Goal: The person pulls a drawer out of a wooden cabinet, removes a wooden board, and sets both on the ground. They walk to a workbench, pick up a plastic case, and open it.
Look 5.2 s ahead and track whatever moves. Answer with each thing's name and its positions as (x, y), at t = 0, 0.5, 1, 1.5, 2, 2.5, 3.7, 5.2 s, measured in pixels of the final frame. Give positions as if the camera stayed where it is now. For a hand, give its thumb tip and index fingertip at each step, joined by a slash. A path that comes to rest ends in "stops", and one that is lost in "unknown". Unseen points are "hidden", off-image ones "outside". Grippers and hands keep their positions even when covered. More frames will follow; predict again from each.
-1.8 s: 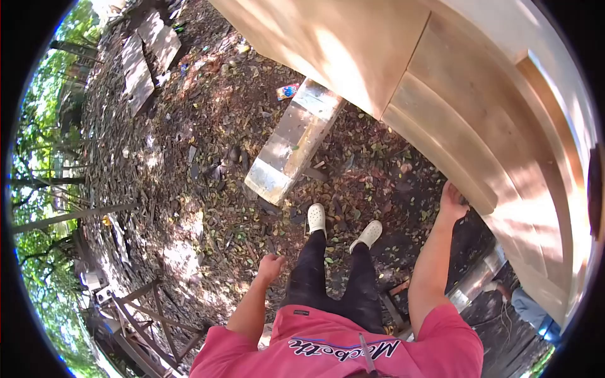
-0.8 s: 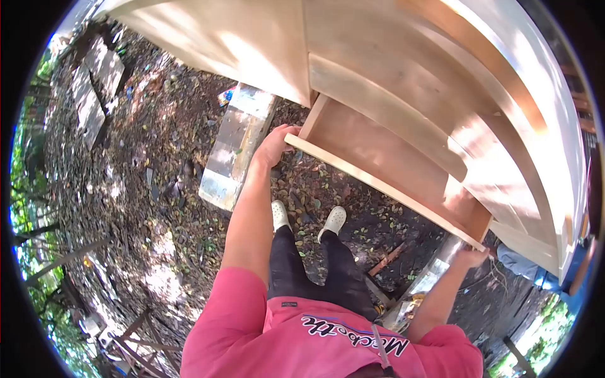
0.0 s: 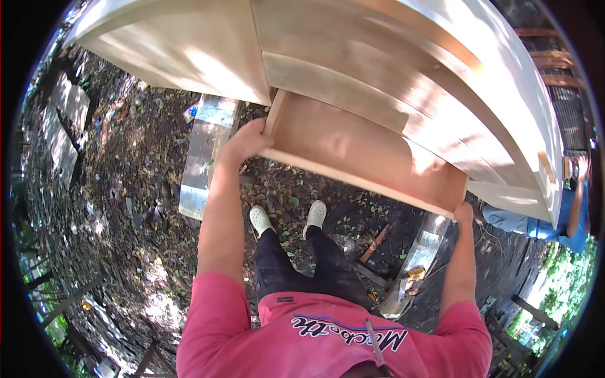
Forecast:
wooden drawer: (364, 151) (356, 186) (364, 196) (371, 195) (384, 196) (431, 224) (427, 212) (368, 190)
left hand: (271, 141)/(271, 129) (248, 205)/(242, 182) (263, 164)/(255, 161) (257, 160)/(246, 158) (260, 159)/(253, 156) (378, 188)/(373, 179) (452, 226)/(444, 224) (281, 133)/(264, 137)
right hand: (457, 204)/(459, 205) (433, 256)/(438, 254) (441, 227)/(443, 218) (441, 231)/(445, 224) (450, 228)/(451, 219) (454, 223)/(444, 218) (453, 203)/(443, 201) (437, 230)/(437, 225)

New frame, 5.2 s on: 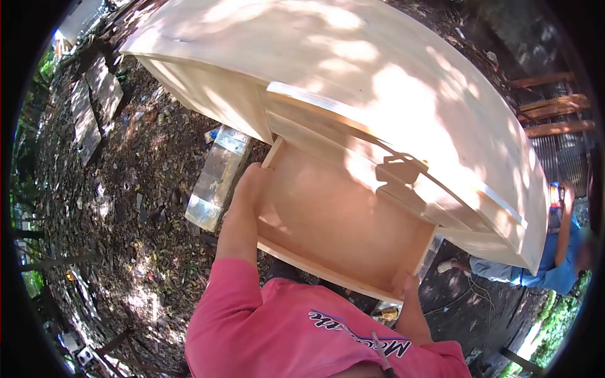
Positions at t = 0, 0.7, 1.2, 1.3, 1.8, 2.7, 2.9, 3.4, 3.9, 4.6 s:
wooden drawer: (340, 225) (343, 219) (334, 218) (324, 217) (317, 213) (345, 224) (341, 224) (340, 222) (340, 220) (342, 214)
left hand: (274, 168)/(263, 169) (271, 174)/(262, 172) (269, 173)/(266, 173) (268, 176)/(261, 172) (265, 179)/(260, 175) (276, 171)/(260, 171) (262, 178)/(262, 177) (269, 172)/(268, 172) (267, 166)/(266, 168) (277, 149)/(279, 151)
right hand: (407, 271)/(408, 267) (396, 278)/(400, 275) (397, 280)/(399, 281) (401, 278)/(400, 280) (409, 266)/(409, 266) (404, 272)/(404, 272) (404, 274)/(403, 275) (407, 271)/(405, 274) (406, 270)/(408, 271) (414, 257)/(418, 256)

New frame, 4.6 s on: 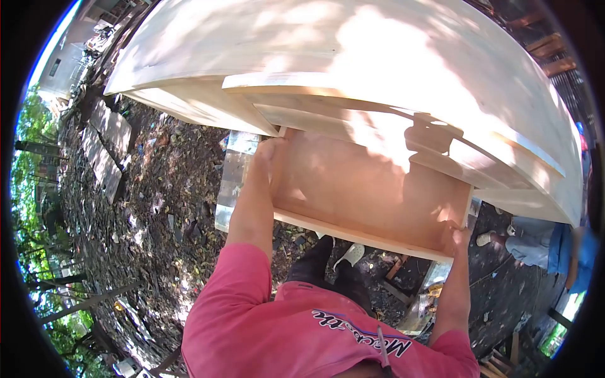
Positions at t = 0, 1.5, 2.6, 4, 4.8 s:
wooden drawer: (367, 194) (268, 272) (186, 229) (224, 225) (215, 198)
left hand: (284, 141)/(286, 142) (224, 246)/(222, 243) (189, 217)/(179, 220) (189, 217)/(193, 226) (282, 157)/(275, 158)
right hand: (453, 227)/(457, 225) (386, 279)/(388, 269) (348, 217)/(346, 216) (394, 230)/(387, 230) (456, 175)/(456, 174)

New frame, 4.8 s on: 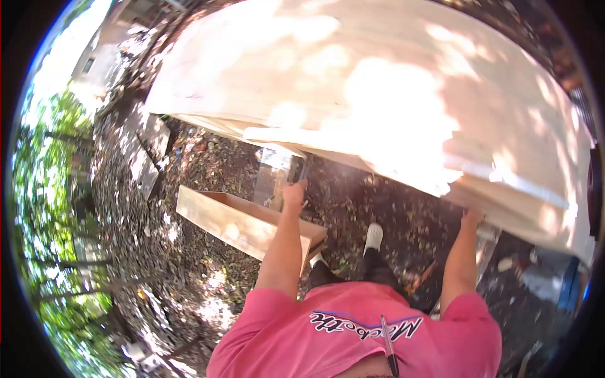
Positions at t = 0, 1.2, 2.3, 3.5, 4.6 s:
wooden drawer: (248, 225) (248, 225) (209, 257) (171, 208) hidden
left hand: (307, 179)/(301, 180) (305, 152)/(308, 141) (291, 355)/(292, 356) (180, 280)/(183, 282) (149, 144)/(149, 146)
right hand: (476, 201)/(476, 200) (458, 213)/(461, 208) (271, 259)/(262, 239) (159, 204)/(162, 197) (181, 127)/(183, 128)

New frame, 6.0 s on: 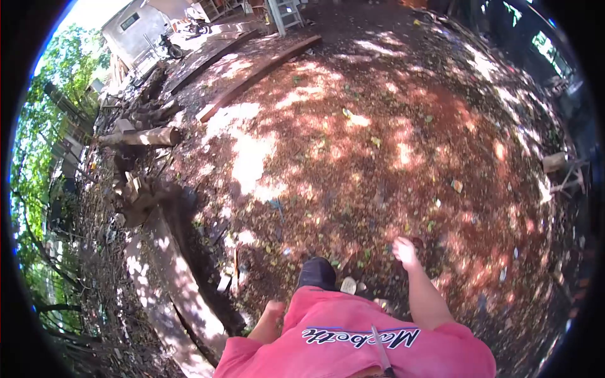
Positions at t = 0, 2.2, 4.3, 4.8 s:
left hand: (285, 303)/(285, 306) (346, 27)/(346, 27) outside outside
right hand: (395, 245)/(394, 244) (395, 42)/(396, 45) (387, 1)/(387, 2) outside

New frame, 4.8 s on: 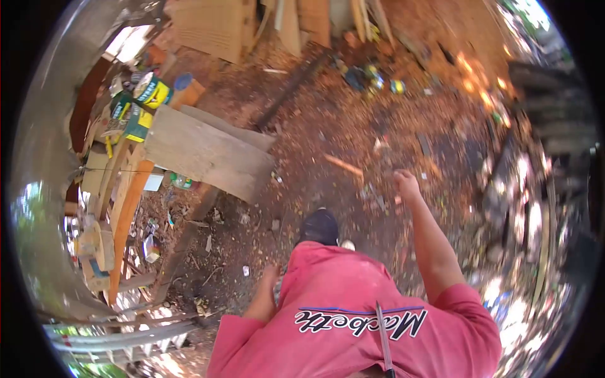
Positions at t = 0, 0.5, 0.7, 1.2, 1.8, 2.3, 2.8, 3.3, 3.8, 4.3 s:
left hand: (283, 266)/(284, 270) (297, 102)/(295, 109) (293, 59)/(293, 66) (258, 63)/(257, 70) (234, 72)/(233, 77) (189, 49)/(190, 54) (207, 39)/(211, 41) (187, 43)/(193, 44) (175, 46)/(181, 46) (151, 62)/(155, 64)
right hand: (396, 178)/(393, 178) (400, 132)/(400, 136) (402, 116)/(403, 120) (336, 29)/(336, 31) (252, 30)/(254, 32) (214, 23)/(217, 25) (191, 26)/(194, 28) (157, 42)/(160, 43) (153, 41)/(157, 42) (131, 60)/(132, 63)

